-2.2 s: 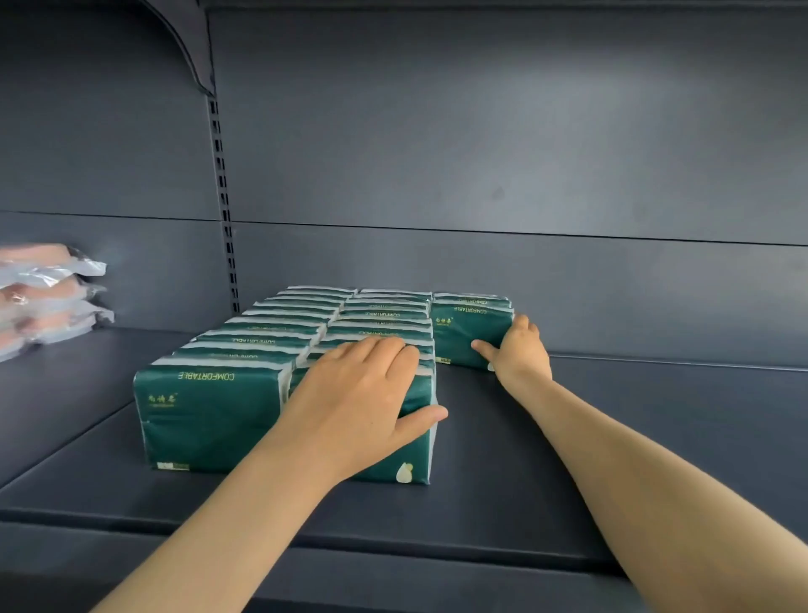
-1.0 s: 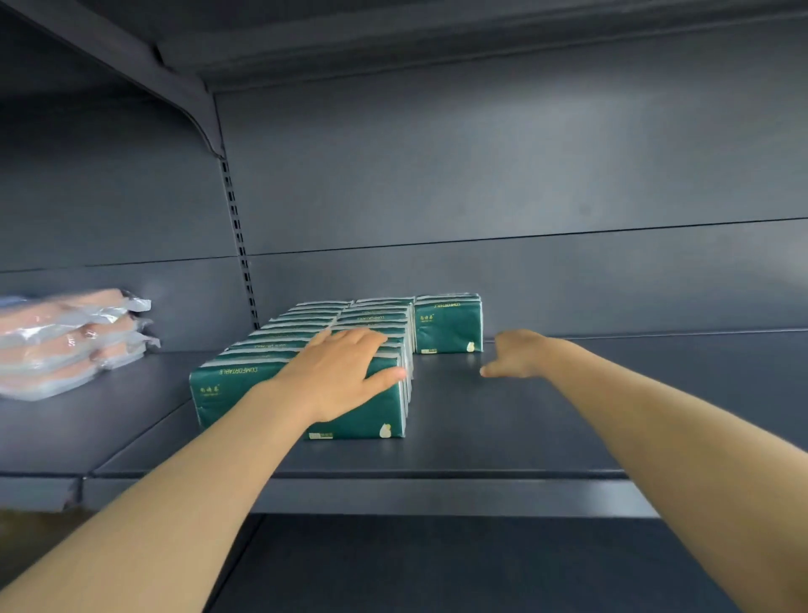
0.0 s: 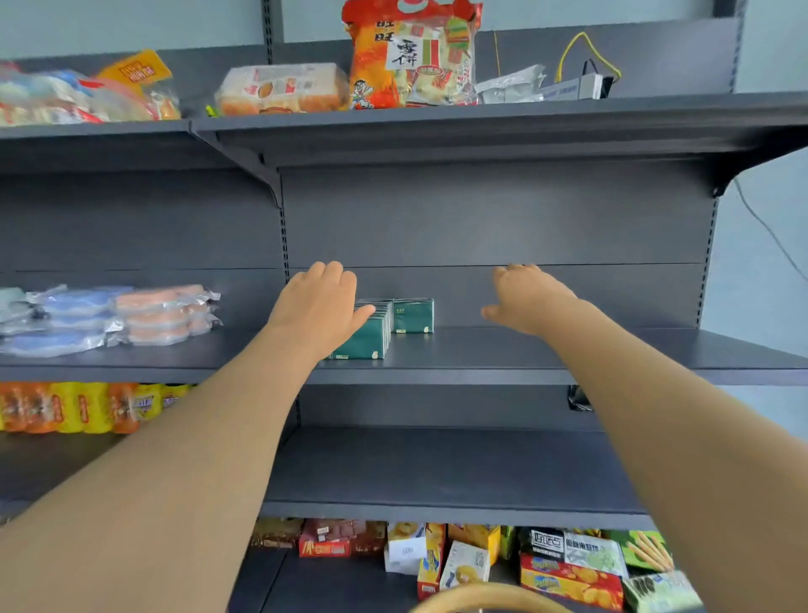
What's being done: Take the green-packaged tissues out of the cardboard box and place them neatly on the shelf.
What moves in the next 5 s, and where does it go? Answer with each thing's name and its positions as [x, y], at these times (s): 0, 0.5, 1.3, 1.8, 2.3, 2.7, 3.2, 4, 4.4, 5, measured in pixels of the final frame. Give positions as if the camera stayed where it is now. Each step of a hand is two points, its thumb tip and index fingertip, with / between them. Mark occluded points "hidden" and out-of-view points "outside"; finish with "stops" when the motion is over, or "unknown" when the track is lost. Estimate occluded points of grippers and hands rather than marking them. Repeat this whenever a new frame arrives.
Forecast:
green tissue pack: hidden outside outside outside outside outside [570, 518] [428, 327] [419, 315] [412, 320]
green tissue pack: hidden outside outside outside outside outside [445, 506] [350, 284] [353, 270] [365, 275]
left hand: [374, 296]/[343, 281] [463, 468]/[429, 450] outside outside outside outside [430, 497]/[415, 497] [341, 274]/[334, 274] [347, 263]/[339, 264] [356, 268]/[351, 270]
right hand: [486, 302]/[499, 284] [590, 504]/[592, 468] outside outside outside outside [567, 479]/[564, 490] [415, 319]/[429, 309] [410, 313]/[413, 294] [403, 311]/[406, 294]

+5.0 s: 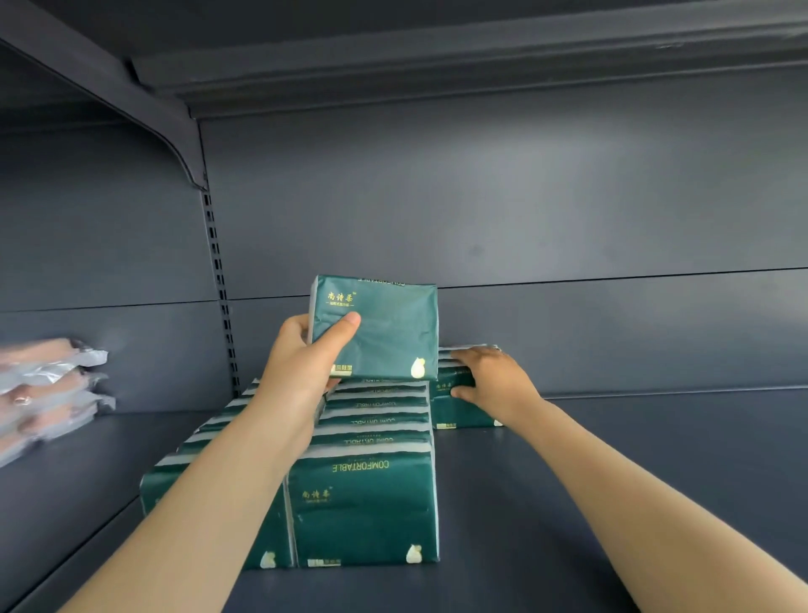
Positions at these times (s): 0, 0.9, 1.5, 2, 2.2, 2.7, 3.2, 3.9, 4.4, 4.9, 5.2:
green tissue pack: [467, 396] [483, 436] hidden hidden hidden hidden hidden hidden hidden hidden hidden
green tissue pack: [375, 329] [496, 376] [474, 406] stops
left hand: [351, 310]/[339, 314] [427, 449]/[377, 456] [404, 522]/[366, 460] [437, 446]/[392, 379] [474, 510]/[404, 416] unknown
right hand: [450, 380]/[450, 343] [501, 367]/[528, 336] [478, 416]/[508, 399] [601, 464]/[615, 412] [747, 528]/[734, 434] unknown

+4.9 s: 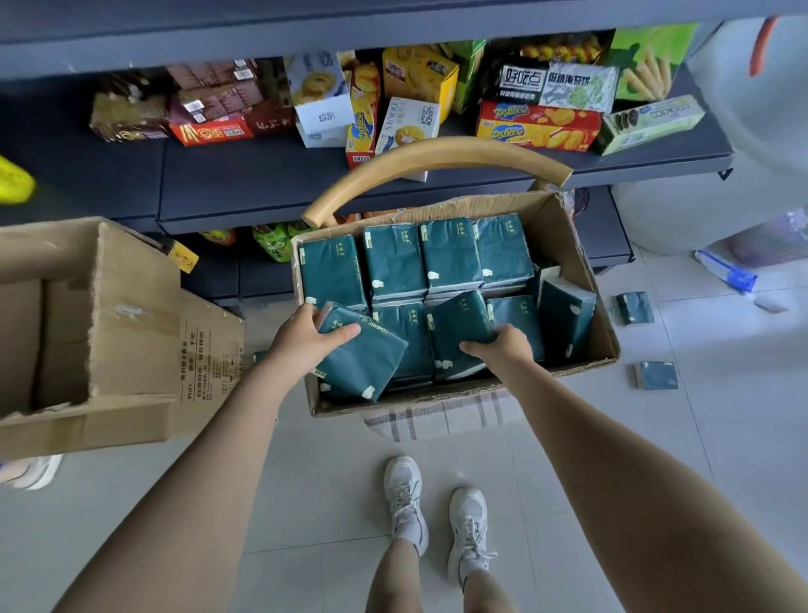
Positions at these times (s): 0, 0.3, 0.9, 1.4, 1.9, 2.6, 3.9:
green tissue pack: [460, 334] [492, 288] outside hidden outside outside hidden
green tissue pack: [360, 354] [371, 323] hidden hidden hidden hidden hidden
left hand: [358, 321]/[329, 319] [357, 280]/[333, 285] unknown
right hand: [458, 344]/[477, 347] [502, 295]/[521, 289] unknown

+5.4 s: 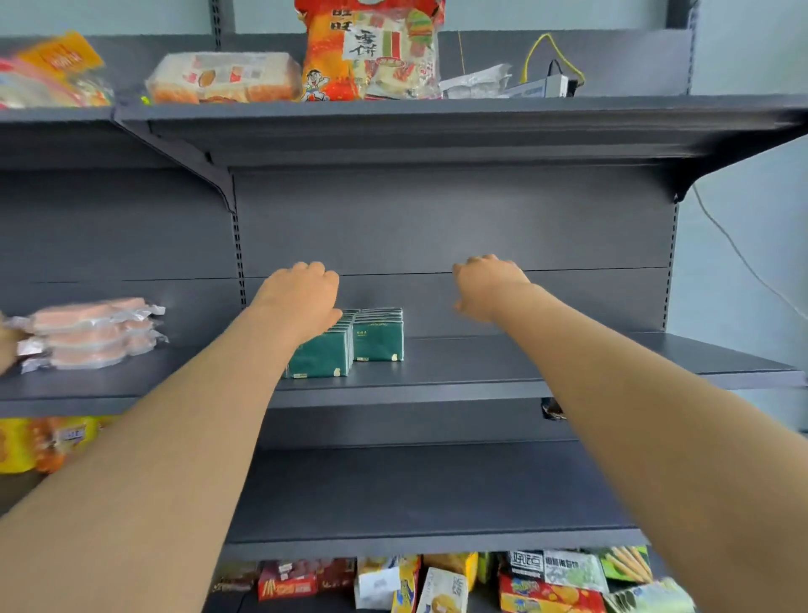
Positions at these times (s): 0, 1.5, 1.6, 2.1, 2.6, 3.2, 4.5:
green tissue pack: hidden outside outside outside outside outside [545, 505]
green tissue pack: hidden outside outside outside outside outside [399, 520]
left hand: [342, 302]/[324, 282] outside outside outside outside outside [387, 529]/[369, 528]
right hand: [459, 293]/[463, 275] outside outside outside outside outside [546, 504]/[552, 521]

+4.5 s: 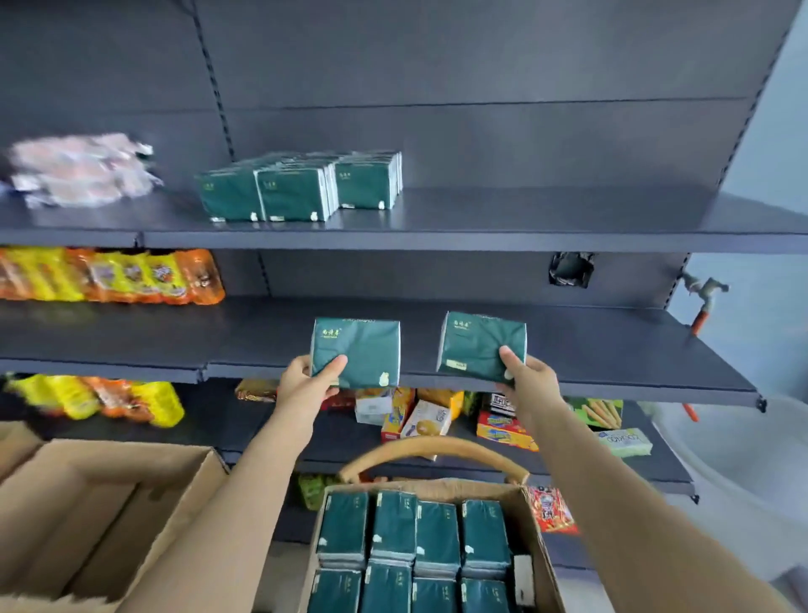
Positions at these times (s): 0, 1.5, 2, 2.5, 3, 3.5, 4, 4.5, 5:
green tissue pack: [482, 346] [328, 166] [328, 153] [328, 153] hidden hidden hidden hidden hidden
green tissue pack: [356, 353] [265, 152] [287, 164] [329, 185] [357, 188] stops
left hand: [342, 359]/[329, 358] [258, 158]/[245, 152] [279, 172]/[265, 169] [321, 192]/[310, 185] [319, 178]/[311, 143] [317, 194]/[316, 162] [312, 182]/[308, 155] [290, 116]/[269, 94] [292, 159]/[271, 128]
right hand: [503, 351]/[503, 365] [373, 192]/[384, 189] [379, 178]/[392, 189] [343, 184]/[352, 177] [370, 187]/[383, 177] [358, 199]/[386, 185] [373, 209]/[397, 204] [426, 134]/[441, 116] [451, 171]/[474, 140]

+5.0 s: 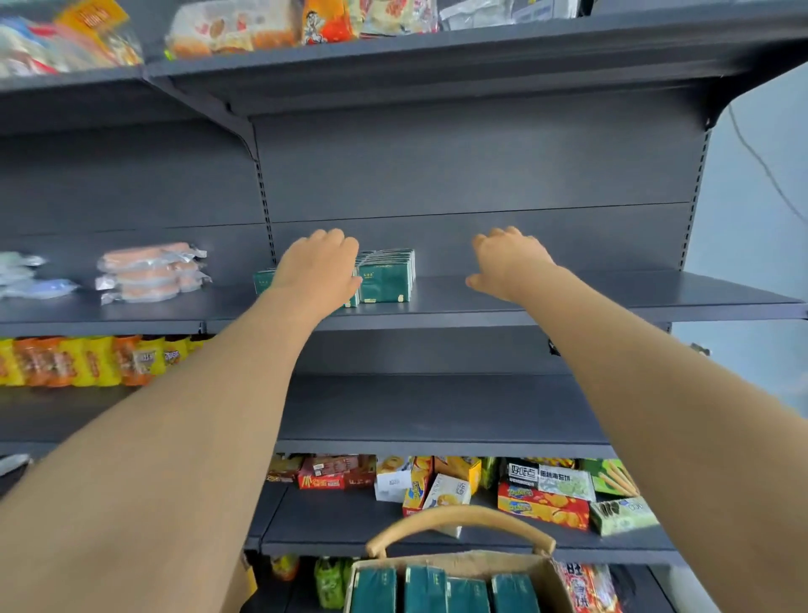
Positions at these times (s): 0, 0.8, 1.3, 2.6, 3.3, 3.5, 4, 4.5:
green tissue pack: [425, 590] [425, 590] [425, 590] [428, 581] [396, 452] [376, 410] [322, 311] [312, 289]
green tissue pack: [514, 593] [514, 593] [514, 593] outside [470, 469] [450, 420] [401, 308] [385, 283]
left hand: [362, 267]/[347, 248] [378, 515]/[370, 495] [388, 605]/[375, 598] [430, 581]/[420, 577] [390, 448]/[391, 443] [372, 416]/[371, 406] [321, 320]/[318, 307] [307, 294]/[304, 285]
right hand: [469, 271]/[483, 249] [470, 544]/[474, 521] outside/[487, 604] outside [468, 463]/[476, 465] [448, 418]/[456, 418] [396, 306]/[416, 296] [378, 282]/[383, 260]

